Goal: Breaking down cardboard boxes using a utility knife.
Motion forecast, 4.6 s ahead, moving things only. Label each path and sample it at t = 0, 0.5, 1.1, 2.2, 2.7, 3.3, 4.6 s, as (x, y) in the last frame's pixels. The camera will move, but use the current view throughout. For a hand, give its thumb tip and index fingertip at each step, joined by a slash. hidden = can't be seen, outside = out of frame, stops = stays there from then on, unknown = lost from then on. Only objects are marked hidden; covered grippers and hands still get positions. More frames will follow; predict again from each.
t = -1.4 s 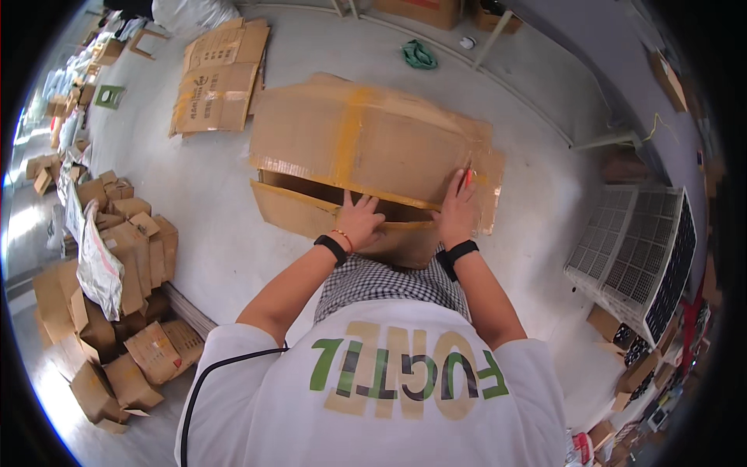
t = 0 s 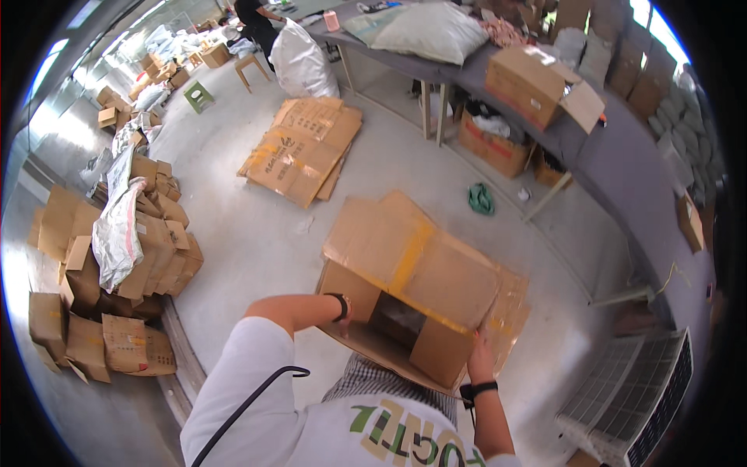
cardboard box with yellow tape: (406, 292) (416, 287) (412, 285) (374, 256) (298, 256) (240, 253) (253, 114)
red utility knife: hidden (422, 335) (406, 327) (467, 253) (361, 302) (270, 253) (321, 126)
left hand: (353, 341)/(349, 327) (382, 322)/(386, 319) (383, 315)/(382, 314) (314, 287)/(314, 280) (213, 250)/(205, 249) (194, 302)/(191, 300) (236, 165)/(237, 168)
right hand: (477, 348)/(486, 331) (429, 348)/(428, 343) (403, 336)/(402, 331) (480, 268)/(483, 254) (384, 303)/(379, 294) (281, 247)/(273, 239) (325, 125)/(328, 128)

